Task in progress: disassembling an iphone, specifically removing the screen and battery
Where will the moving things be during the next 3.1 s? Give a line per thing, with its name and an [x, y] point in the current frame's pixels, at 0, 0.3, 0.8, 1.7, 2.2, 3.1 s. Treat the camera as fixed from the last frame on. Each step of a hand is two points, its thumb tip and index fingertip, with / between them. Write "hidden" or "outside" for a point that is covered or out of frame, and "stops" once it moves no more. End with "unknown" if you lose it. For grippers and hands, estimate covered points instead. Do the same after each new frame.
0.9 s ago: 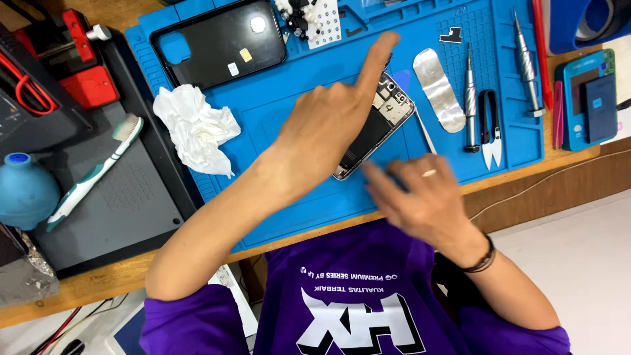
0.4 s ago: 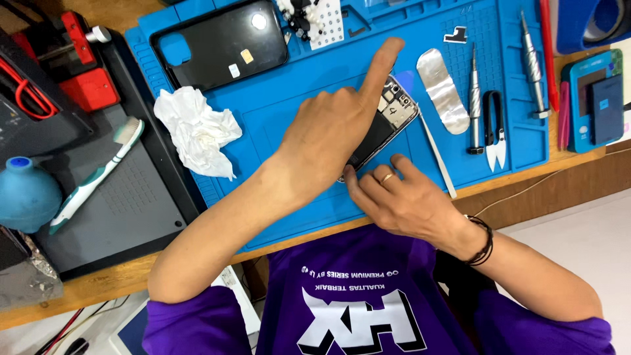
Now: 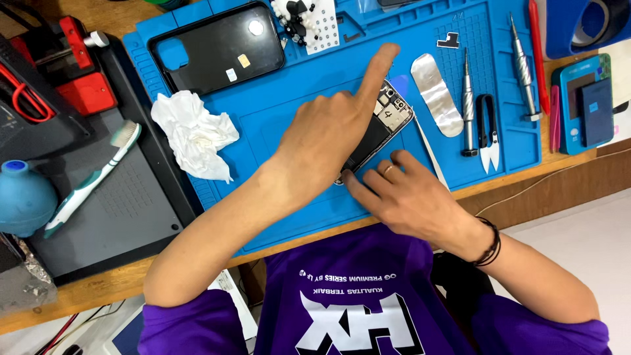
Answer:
right hand: [368, 182]/[350, 174] [355, 191]/[351, 175] [358, 163]/[356, 142] [356, 158]/[366, 143] [358, 153]/[374, 151] [356, 155]/[380, 167]

